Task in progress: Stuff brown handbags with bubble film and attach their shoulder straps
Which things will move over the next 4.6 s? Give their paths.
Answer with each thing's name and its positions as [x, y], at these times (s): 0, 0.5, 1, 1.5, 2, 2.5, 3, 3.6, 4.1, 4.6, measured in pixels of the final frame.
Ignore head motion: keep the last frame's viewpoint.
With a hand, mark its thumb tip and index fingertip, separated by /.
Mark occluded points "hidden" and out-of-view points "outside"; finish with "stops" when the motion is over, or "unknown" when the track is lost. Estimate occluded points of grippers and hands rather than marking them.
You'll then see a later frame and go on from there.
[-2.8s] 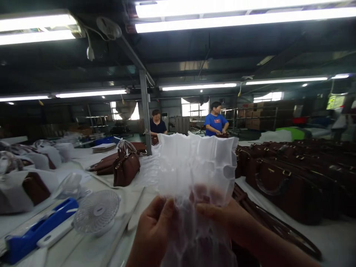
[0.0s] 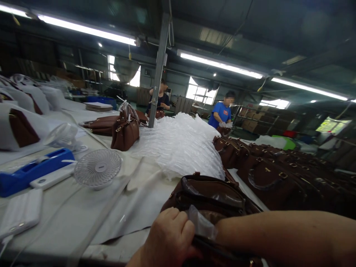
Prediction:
translucent bubble film sheet: hidden [191, 220] [193, 228] [196, 237] [196, 237] [196, 237] hidden hidden hidden hidden
brown handbag: [209, 215] [212, 208] [223, 219] [224, 223] [246, 217] [252, 222] [251, 218] [236, 228] [223, 222] [218, 219]
left hand: [208, 250]/[189, 240] [204, 244]/[185, 233] [212, 246]/[192, 236] [195, 234]/[200, 231] [218, 236]/[229, 224] [272, 227]/[265, 227] [275, 224]/[268, 227] [195, 186]/[185, 191] [189, 186]/[181, 186] [183, 188]/[180, 187]

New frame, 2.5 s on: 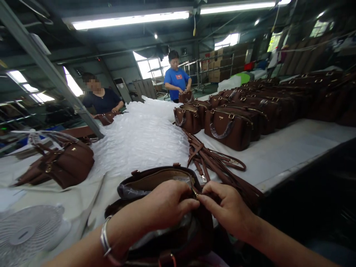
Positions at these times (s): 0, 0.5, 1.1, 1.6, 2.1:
brown handbag: [164, 219] [160, 217] [160, 228] [144, 233] [135, 235]
left hand: [194, 202]/[190, 205] [192, 201]/[186, 209] [113, 207]/[100, 222] [99, 215]/[105, 211] [89, 225]/[103, 214]
right hand: [198, 195]/[204, 203] [195, 201]/[200, 214] [208, 199]/[225, 208] [192, 199]/[198, 207] [182, 207]/[186, 214]

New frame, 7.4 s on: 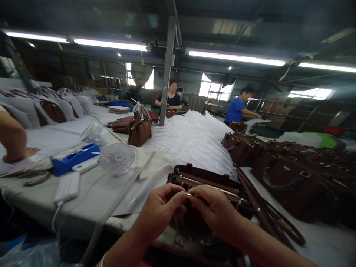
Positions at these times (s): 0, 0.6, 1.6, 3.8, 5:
brown handbag: [206, 204] [203, 202] [191, 205] [322, 187] [322, 187]
brown shoulder strap: [194, 208] [190, 203] [171, 174] [212, 168] [235, 176]
left hand: [187, 193]/[185, 196] [184, 194]/[184, 205] [171, 173]/[172, 175] unknown
right hand: [189, 198]/[186, 202] [187, 197]/[187, 206] [170, 170]/[172, 172] [302, 164]/[281, 158] [261, 192]/[256, 188]

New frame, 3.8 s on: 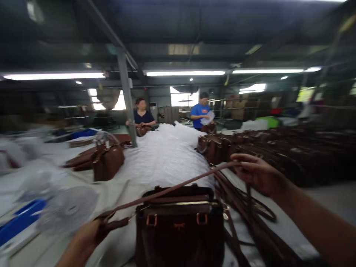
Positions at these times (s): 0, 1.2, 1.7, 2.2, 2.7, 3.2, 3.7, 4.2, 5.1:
brown handbag: [180, 230] [180, 230] [180, 230] [197, 212] [190, 230] [181, 215] [187, 227] [190, 228] [179, 236]
brown shoulder strap: [175, 188] [198, 188] [196, 190] [204, 199] [216, 202] [217, 206] [238, 215] [235, 209] [175, 177]
right hand: [241, 160]/[229, 157] [223, 196]/[219, 193] [199, 197]/[195, 191] [214, 197]/[212, 204] [217, 201]/[212, 195] [215, 196]/[216, 211] [234, 204]/[230, 209] [234, 205]/[230, 210] [232, 200]/[229, 200]

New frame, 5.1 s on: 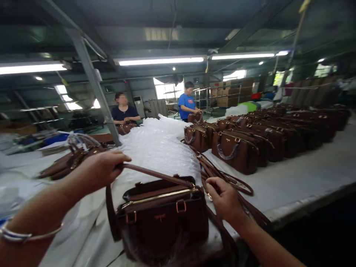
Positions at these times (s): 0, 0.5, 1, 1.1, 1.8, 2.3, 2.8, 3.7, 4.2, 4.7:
brown handbag: [161, 221] [161, 221] [161, 221] [161, 221] [161, 221] [161, 221] [161, 221] [150, 241] [150, 241] [148, 248]
brown shoulder strap: [150, 173] [3, 89] [63, 122] [100, 110] [124, 131] [123, 147] [131, 151] [164, 179] [152, 174] [162, 182]
left hand: [122, 163]/[131, 161] outside unknown
right hand: [207, 184]/[205, 185] [122, 194]/[126, 171] outside/[42, 213] [53, 161]/[79, 160] [131, 111]/[132, 119] [84, 145]/[95, 144] [97, 144]/[106, 158] [208, 148]/[200, 150] [204, 152]/[197, 151] [221, 136]/[221, 152]

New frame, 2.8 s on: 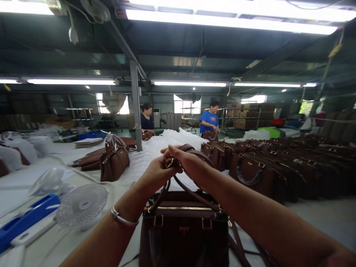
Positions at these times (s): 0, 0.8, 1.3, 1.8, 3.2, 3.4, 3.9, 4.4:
brown handbag: [185, 231] [174, 245] [175, 244] [172, 251] [192, 253] [191, 252] [196, 256] [196, 259]
brown shoulder strap: [184, 154] [195, 186] [188, 178] [196, 187] [165, 213] [162, 212] [161, 210] [173, 207]
left hand: [182, 169]/[181, 163] [162, 200]/[162, 202] [152, 190]/[152, 189] [137, 207]/[143, 200] [151, 214]/[150, 190] [149, 214]/[151, 191] [151, 213]/[157, 199] [154, 216]/[161, 202]
right hand: [168, 145]/[166, 156] [237, 166]/[230, 166] [238, 167]/[228, 166] [255, 156]/[254, 171] [151, 191]/[147, 179] [154, 197]/[146, 181] [173, 227]/[157, 204] [193, 219]/[188, 217]

